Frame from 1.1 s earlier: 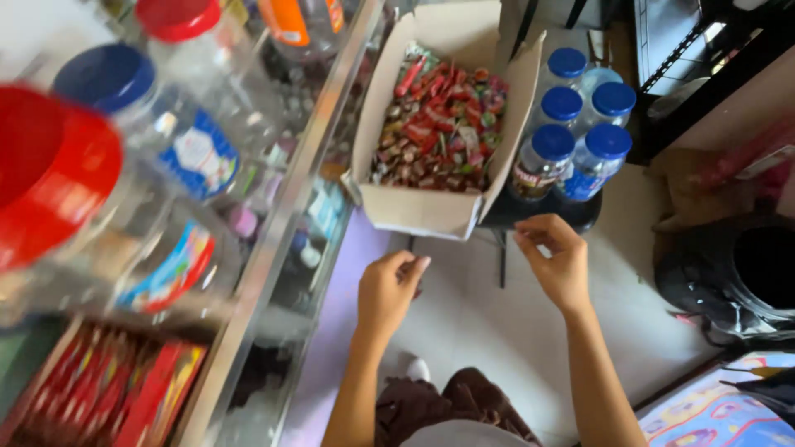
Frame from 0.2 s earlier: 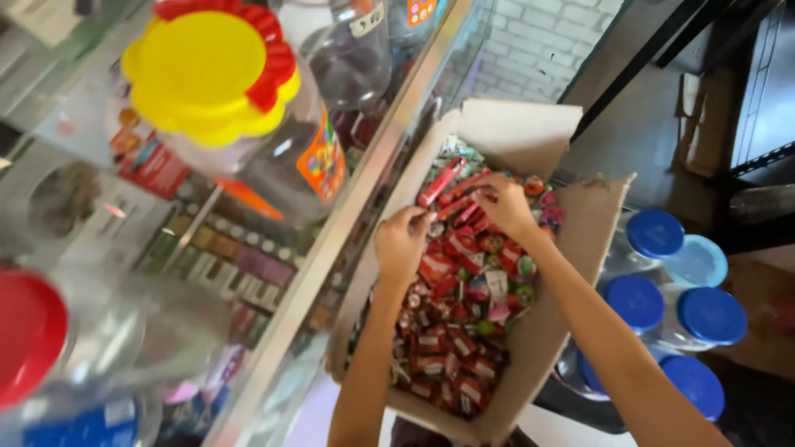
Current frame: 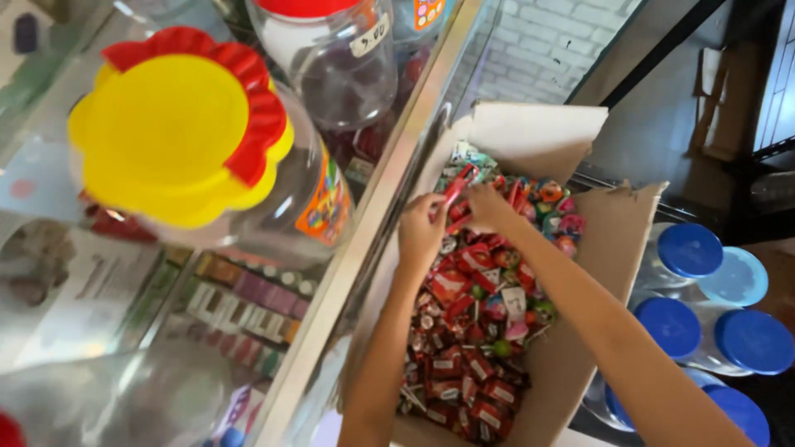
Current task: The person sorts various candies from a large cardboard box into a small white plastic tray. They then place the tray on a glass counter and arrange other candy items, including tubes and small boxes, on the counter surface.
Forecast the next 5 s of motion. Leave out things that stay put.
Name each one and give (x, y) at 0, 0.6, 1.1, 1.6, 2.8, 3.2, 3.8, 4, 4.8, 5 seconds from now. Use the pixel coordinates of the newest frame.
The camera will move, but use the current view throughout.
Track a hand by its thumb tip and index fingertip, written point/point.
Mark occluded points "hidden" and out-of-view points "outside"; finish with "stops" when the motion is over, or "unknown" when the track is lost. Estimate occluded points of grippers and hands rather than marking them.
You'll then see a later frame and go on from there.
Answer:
red candy tube: (456, 189) (456, 189) (456, 189) hidden outside outside outside hidden hidden hidden
red candy tube: (459, 220) (459, 220) (428, 233) (414, 244) outside outside hidden hidden hidden hidden
red candy tube: hidden (459, 240) (445, 258) (436, 259) outside outside outside hidden hidden hidden
left hand: (446, 203)/(443, 200) (440, 224)/(434, 215) (454, 244)/(458, 233) (442, 252)/(438, 248) outside outside unknown
right hand: (464, 227)/(464, 195) (469, 249)/(463, 213) (471, 239)/(454, 238) (451, 218)/(443, 205) outside outside outside unknown

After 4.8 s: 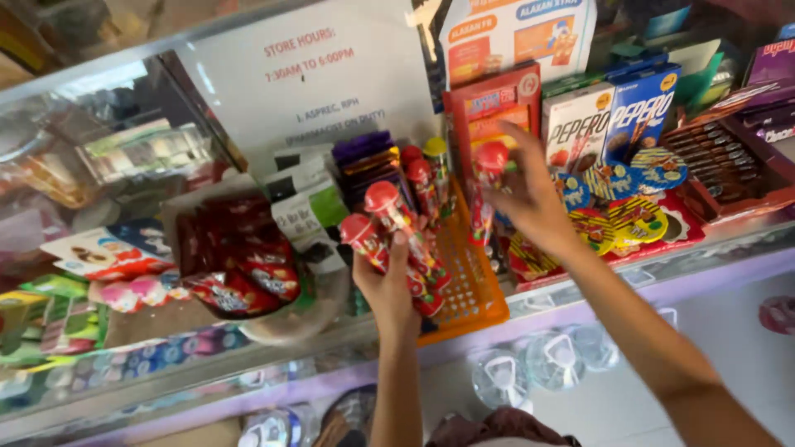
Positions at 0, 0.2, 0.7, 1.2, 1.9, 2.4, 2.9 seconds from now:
red candy tube: (486, 192) (455, 184) (459, 182) (476, 187) (487, 199) (485, 199) (500, 187)
red candy tube: (385, 261) (378, 253) (389, 229) (428, 179) hidden hidden hidden
red candy tube: (409, 233) (403, 229) (419, 216) (448, 205) (475, 175) hidden hidden
left hand: (401, 236)/(389, 221) (397, 229)/(384, 211) (414, 215)/(397, 194) (457, 184)/(451, 160) (467, 198)/(469, 180) (475, 184)/(464, 143) (485, 184)/(486, 142)
right hand: (488, 193)/(519, 122) (462, 178)/(455, 137) (468, 169)/(453, 139) (472, 176)/(460, 144) (488, 184)/(490, 160) (488, 182)/(481, 167) (501, 175)/(499, 138)

